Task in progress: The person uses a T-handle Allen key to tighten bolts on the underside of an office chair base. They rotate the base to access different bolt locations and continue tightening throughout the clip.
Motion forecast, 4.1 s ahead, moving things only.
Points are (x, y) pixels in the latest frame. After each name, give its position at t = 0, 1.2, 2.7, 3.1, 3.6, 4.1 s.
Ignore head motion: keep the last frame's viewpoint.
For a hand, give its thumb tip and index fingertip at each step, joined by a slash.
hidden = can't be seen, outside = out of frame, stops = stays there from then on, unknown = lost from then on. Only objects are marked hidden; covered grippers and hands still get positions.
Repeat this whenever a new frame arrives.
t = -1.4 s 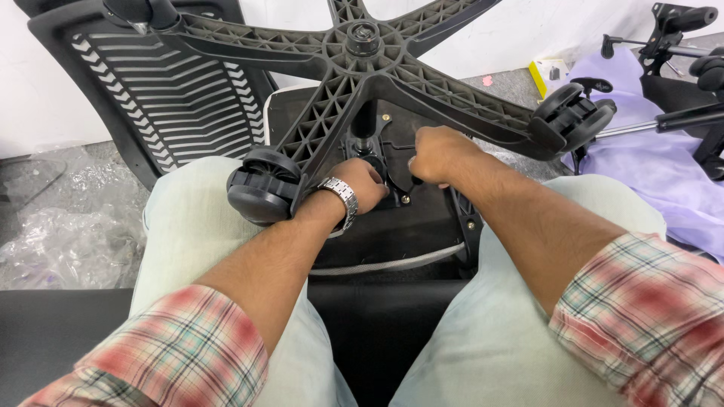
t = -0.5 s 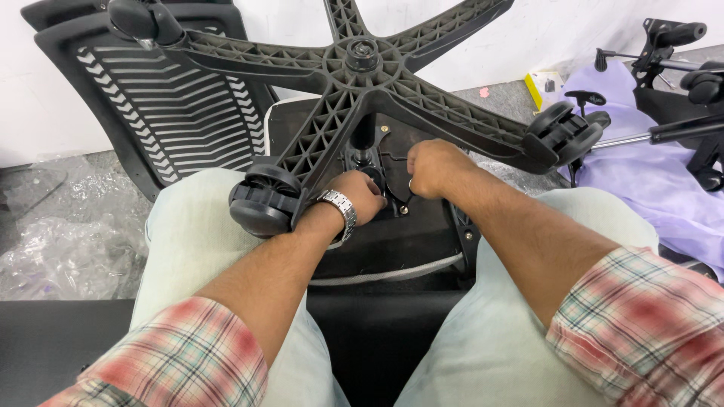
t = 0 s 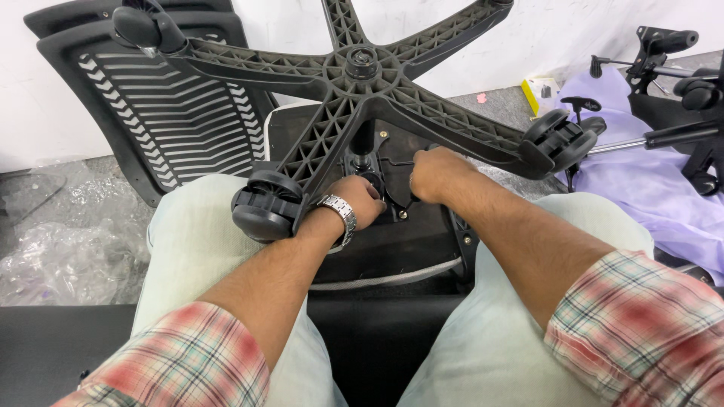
black-handled hex screwdriver: (412, 197) (413, 189) (411, 186) (408, 194) (411, 191) (409, 179)
right hand: (421, 178)/(424, 168) (424, 193)/(410, 171) (409, 192)/(402, 160) (412, 183)/(414, 168) (406, 170)/(421, 153) (415, 190)/(410, 167)

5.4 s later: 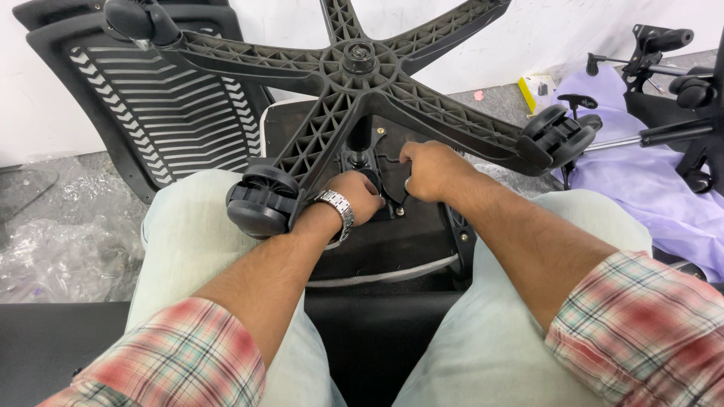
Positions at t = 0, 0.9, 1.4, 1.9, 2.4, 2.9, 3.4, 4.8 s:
right hand: (416, 185)/(408, 160) (406, 185)/(396, 163) (402, 178)/(402, 148) (405, 169)/(415, 161) (418, 189)/(411, 169) (418, 181)/(433, 175) (404, 179)/(434, 172) (417, 184)/(416, 176)

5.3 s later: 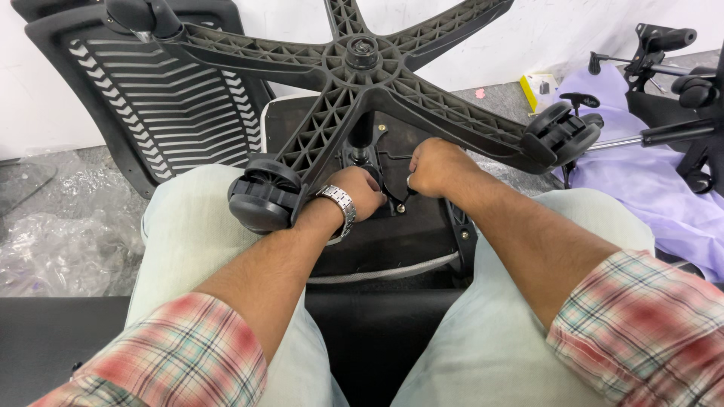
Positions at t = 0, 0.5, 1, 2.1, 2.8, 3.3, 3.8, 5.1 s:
right hand: (416, 182)/(415, 174) (414, 177)/(435, 173) (405, 184)/(420, 164) (415, 181)/(417, 171) (413, 177)/(413, 157) (407, 168)/(425, 157) (416, 185)/(411, 159) (421, 187)/(412, 177)

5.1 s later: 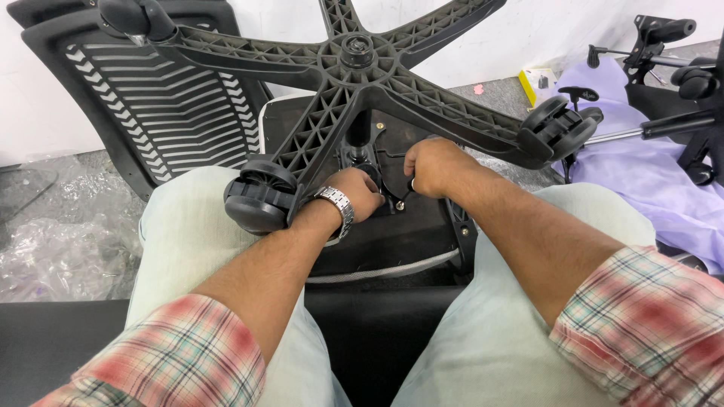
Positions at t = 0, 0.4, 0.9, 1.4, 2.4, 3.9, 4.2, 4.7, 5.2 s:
black-handled hex screwdriver: (411, 184) (412, 189) (410, 190) (405, 201) (404, 282) (401, 203) (396, 201) (393, 199) (389, 198)
left hand: (381, 200)/(373, 196) (381, 200)/(374, 195) (380, 200)/(373, 194) (384, 212)/(376, 204) (371, 284)/(371, 285) (383, 221)/(385, 217) (381, 223)/(380, 215) (377, 225)/(374, 224) (381, 221)/(376, 218)
right hand: (421, 185)/(412, 175) (415, 181)/(428, 177) (419, 183)/(416, 166) (422, 198)/(406, 196) (439, 204)/(436, 204) (412, 205)/(413, 205) (419, 207)/(420, 204) (418, 203)/(414, 205) (407, 187)/(400, 180)

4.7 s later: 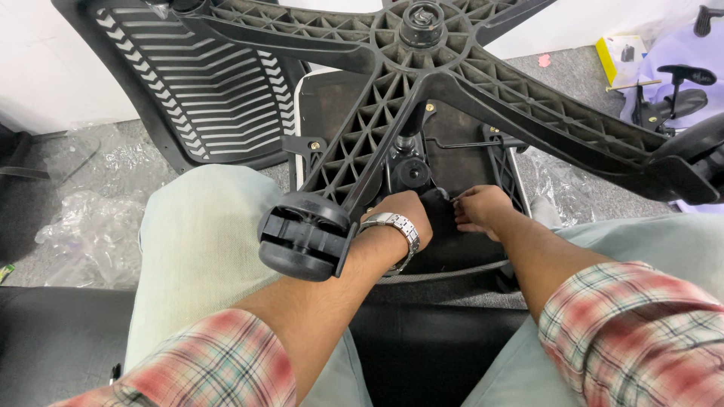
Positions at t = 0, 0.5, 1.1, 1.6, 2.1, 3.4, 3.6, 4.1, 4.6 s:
black-handled hex screwdriver: (434, 201) (429, 199) (394, 239) (385, 263) (377, 279) (672, 351) outside outside outside
small metal bolt: hidden (446, 188) (432, 185) (428, 200) (431, 211) outside outside outside outside
left hand: (414, 230)/(410, 227) (419, 225)/(412, 219) (430, 175)/(418, 201) (422, 196)/(411, 211) (425, 210)/(414, 227) outside outside outside outside
right hand: (459, 201)/(454, 202) (448, 183)/(441, 174) (442, 182)/(430, 174) (442, 198)/(425, 193) (441, 215)/(432, 196) outside outside outside outside

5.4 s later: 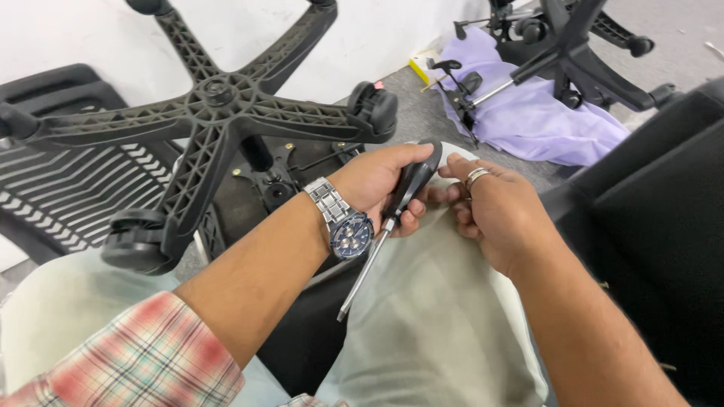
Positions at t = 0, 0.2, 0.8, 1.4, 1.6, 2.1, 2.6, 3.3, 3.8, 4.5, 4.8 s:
black-handled hex screwdriver: (391, 219) (338, 227) (290, 240) (270, 206) (261, 207) (253, 198) (257, 199) (250, 200) stops
left hand: (426, 147)/(435, 175) (362, 171)/(372, 184) (304, 203)/(314, 199) (224, 191)/(240, 200) (226, 194)/(238, 202) (249, 220)/(256, 207) (256, 223)/(259, 205) (258, 229)/(255, 215) stops
right hand: (457, 162)/(444, 174) (375, 160)/(375, 173) (296, 195)/(307, 202) (258, 217)/(273, 196) (250, 217)/(266, 198) (239, 209)/(263, 189) (240, 210)/(262, 190) (235, 217)/(250, 197) (235, 213)/(261, 193) stops

